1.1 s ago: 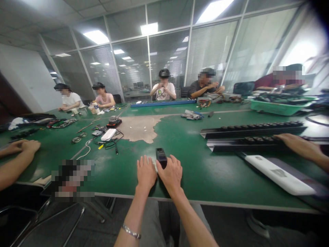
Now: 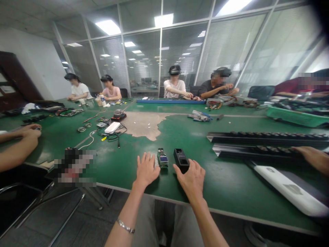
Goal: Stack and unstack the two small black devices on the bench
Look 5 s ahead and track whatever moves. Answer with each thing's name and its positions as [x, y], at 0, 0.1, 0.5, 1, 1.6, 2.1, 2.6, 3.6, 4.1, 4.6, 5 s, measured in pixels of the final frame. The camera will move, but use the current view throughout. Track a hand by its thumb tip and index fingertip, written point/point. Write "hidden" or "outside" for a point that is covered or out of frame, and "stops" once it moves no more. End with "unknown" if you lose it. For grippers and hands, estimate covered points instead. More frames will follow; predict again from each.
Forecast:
black plastic device casing: [181, 160] [181, 160] [182, 160] [181, 161] [176, 153] [161, 153] [162, 156] [162, 156] [162, 152] [179, 156] [179, 158]
left hand: [157, 167]/[155, 155] [161, 169]/[156, 156] [165, 169]/[157, 157] [165, 169]/[159, 156] [159, 169]/[155, 154] [151, 164]/[150, 153] [152, 163]/[150, 153] [151, 157]/[150, 150] stops
right hand: [176, 165]/[188, 160] [176, 164]/[190, 158] [179, 165]/[189, 160] [176, 165]/[186, 161] [174, 158]/[180, 155] [158, 157]/[166, 154] [157, 160]/[169, 152] [157, 160]/[169, 150] [158, 157]/[168, 147] [176, 160]/[186, 152] [177, 162]/[186, 154]

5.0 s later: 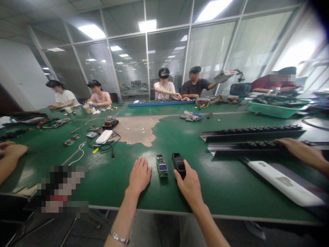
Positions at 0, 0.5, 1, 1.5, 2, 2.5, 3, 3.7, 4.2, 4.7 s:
black plastic device casing: [178, 165] [179, 166] [178, 165] [163, 161] [160, 162] [160, 166] [161, 167] [161, 167] [160, 165] [179, 165]
right hand: [177, 170]/[184, 160] [175, 171]/[189, 159] [177, 170]/[185, 161] [162, 166]/[171, 156] [158, 167]/[167, 156] [158, 171]/[167, 159] [156, 175]/[169, 162] [157, 172]/[169, 160] [157, 169]/[166, 159] [176, 169]/[187, 161]

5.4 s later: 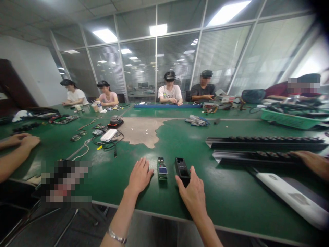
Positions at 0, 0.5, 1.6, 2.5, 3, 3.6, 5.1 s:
black plastic device casing: [182, 171] [181, 170] [181, 170] [162, 163] [161, 166] [161, 167] [160, 169]
right hand: [178, 177]/[193, 168] [177, 177]/[192, 165] [178, 177]/[190, 167] [159, 169]/[169, 161] [159, 172]/[167, 162] [157, 171]/[168, 161] [158, 174]/[167, 165]

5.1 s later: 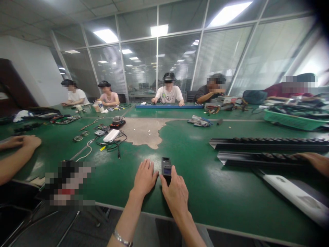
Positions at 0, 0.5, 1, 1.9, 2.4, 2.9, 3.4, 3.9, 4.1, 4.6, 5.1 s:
black plastic device casing: [167, 170] [171, 164] [186, 170] [186, 172] [186, 172] [185, 172] [169, 166] [165, 167] [166, 168] [166, 171] [166, 171]
right hand: [164, 176]/[173, 166] [170, 168]/[180, 160] [184, 175]/[195, 168] [183, 178]/[196, 169] [184, 178]/[195, 168] [184, 178]/[193, 169] [166, 171]/[178, 162] [162, 172]/[173, 164] [163, 174]/[174, 165] [159, 176]/[174, 164] [160, 178]/[178, 165]

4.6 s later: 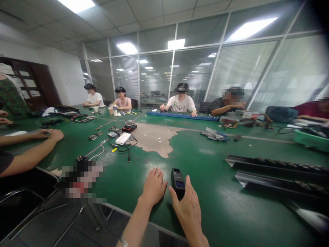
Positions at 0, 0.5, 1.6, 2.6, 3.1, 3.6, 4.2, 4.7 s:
black plastic device casing: [178, 183] [178, 183] [177, 183] [200, 191] [200, 191] [200, 191] [197, 185] [181, 180]
right hand: [172, 187]/[188, 177] [172, 189]/[192, 179] [173, 188]/[185, 179] [196, 197]/[211, 186] [198, 197]/[213, 187] [197, 198]/[215, 187] [196, 193]/[207, 183] [179, 186]/[189, 177]

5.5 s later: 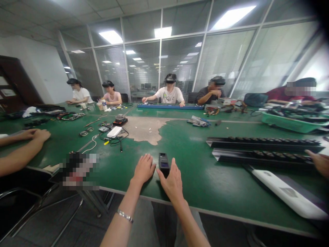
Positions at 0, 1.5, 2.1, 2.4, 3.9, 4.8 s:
black plastic device casing: [164, 164] [168, 157] [184, 166] [185, 167] [169, 160] [163, 161]
right hand: [159, 169]/[174, 158] [164, 163]/[175, 154] [181, 171]/[190, 162] [181, 171]/[193, 162] [166, 164]/[175, 156] [161, 165]/[170, 156]

